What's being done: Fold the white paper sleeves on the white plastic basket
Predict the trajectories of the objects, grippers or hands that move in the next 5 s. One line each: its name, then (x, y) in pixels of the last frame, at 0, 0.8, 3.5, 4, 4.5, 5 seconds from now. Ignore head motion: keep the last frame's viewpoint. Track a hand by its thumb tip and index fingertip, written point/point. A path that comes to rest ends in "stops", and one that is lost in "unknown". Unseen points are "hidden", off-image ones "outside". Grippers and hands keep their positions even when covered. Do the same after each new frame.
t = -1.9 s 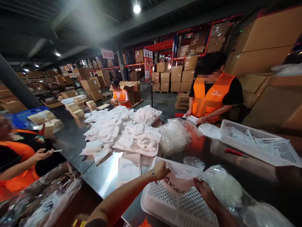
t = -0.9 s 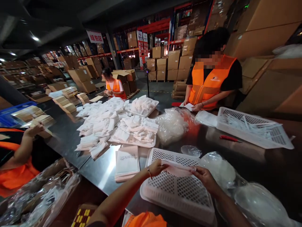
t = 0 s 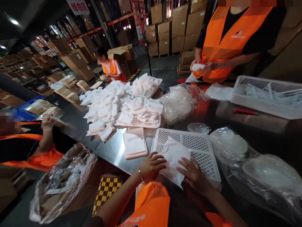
white paper sleeve with logo: (175, 160) (173, 158) hidden hidden (181, 147) (181, 152)
left hand: (160, 172)/(166, 169) (173, 183)/(174, 184) unknown
right hand: (186, 174)/(175, 168) (176, 181)/(174, 182) unknown

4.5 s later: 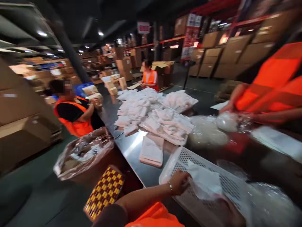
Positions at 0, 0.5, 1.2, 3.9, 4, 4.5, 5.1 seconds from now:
white paper sleeve with logo: (204, 180) (202, 187) (198, 186) hidden hidden hidden hidden
white paper sleeve with logo: hidden hidden (152, 149) (154, 148) (155, 148) (167, 155) (166, 154)
clear round plastic pad: hidden hidden hidden outside outside (229, 210) (214, 176)
left hand: (188, 184)/(191, 181) (183, 168)/(186, 174) (180, 171)/(181, 176) (151, 147)/(154, 146) (153, 147)/(155, 145) (165, 156)/(169, 156) (165, 145)/(168, 145)
right hand: (220, 195)/(217, 195) (226, 192)/(220, 193) (218, 191)/(215, 195) unknown

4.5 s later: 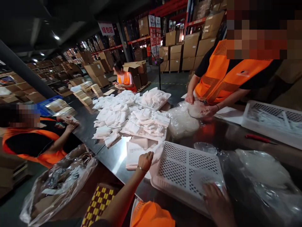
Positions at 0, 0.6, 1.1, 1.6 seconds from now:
white paper sleeve with logo: (150, 154) (148, 154) (136, 151) (106, 151)
clear round plastic pad: (206, 183) (190, 159) stops
left hand: (149, 155)/(153, 153) (146, 145)/(149, 143) (117, 149)/(121, 147) (106, 158)/(110, 156)
right hand: (208, 192)/(200, 185) (168, 154)/(168, 146) (149, 142)/(149, 143) (155, 149)/(152, 150)

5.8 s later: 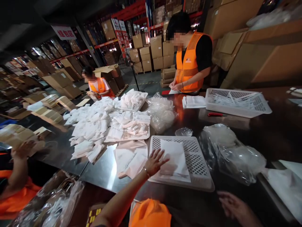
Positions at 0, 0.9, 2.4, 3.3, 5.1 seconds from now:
white paper sleeve with logo: (173, 159) (176, 143) (173, 152) (173, 153) (56, 141)
left hand: (160, 163)/(167, 159) (168, 144)/(169, 149) (158, 149)/(159, 153) (168, 150)/(172, 147) (129, 164)/(132, 159)
right hand: (216, 189)/(213, 187) (183, 137)/(181, 144) (182, 148)/(183, 153) (179, 146)/(174, 146) unknown

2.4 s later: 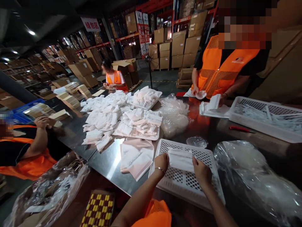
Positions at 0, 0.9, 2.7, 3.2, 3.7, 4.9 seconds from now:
white paper sleeve with logo: (181, 160) (181, 162) (72, 126) stops
white paper sleeve with logo: hidden (132, 156) (132, 154) (131, 154) (131, 153) (176, 188)
left hand: (165, 154)/(166, 158) (177, 158)/(181, 156) (133, 162)/(137, 157) (128, 156)/(132, 151) (122, 161)/(125, 155) (172, 175)/(172, 174)
right hand: (192, 159)/(193, 164) (190, 157)/(183, 154) unknown

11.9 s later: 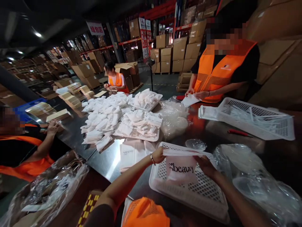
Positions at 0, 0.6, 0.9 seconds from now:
left hand: (170, 154)/(174, 157) (174, 172)/(178, 171) (168, 160)/(171, 167)
right hand: (191, 153)/(187, 161) (195, 174)/(188, 171) (199, 170)/(196, 174)

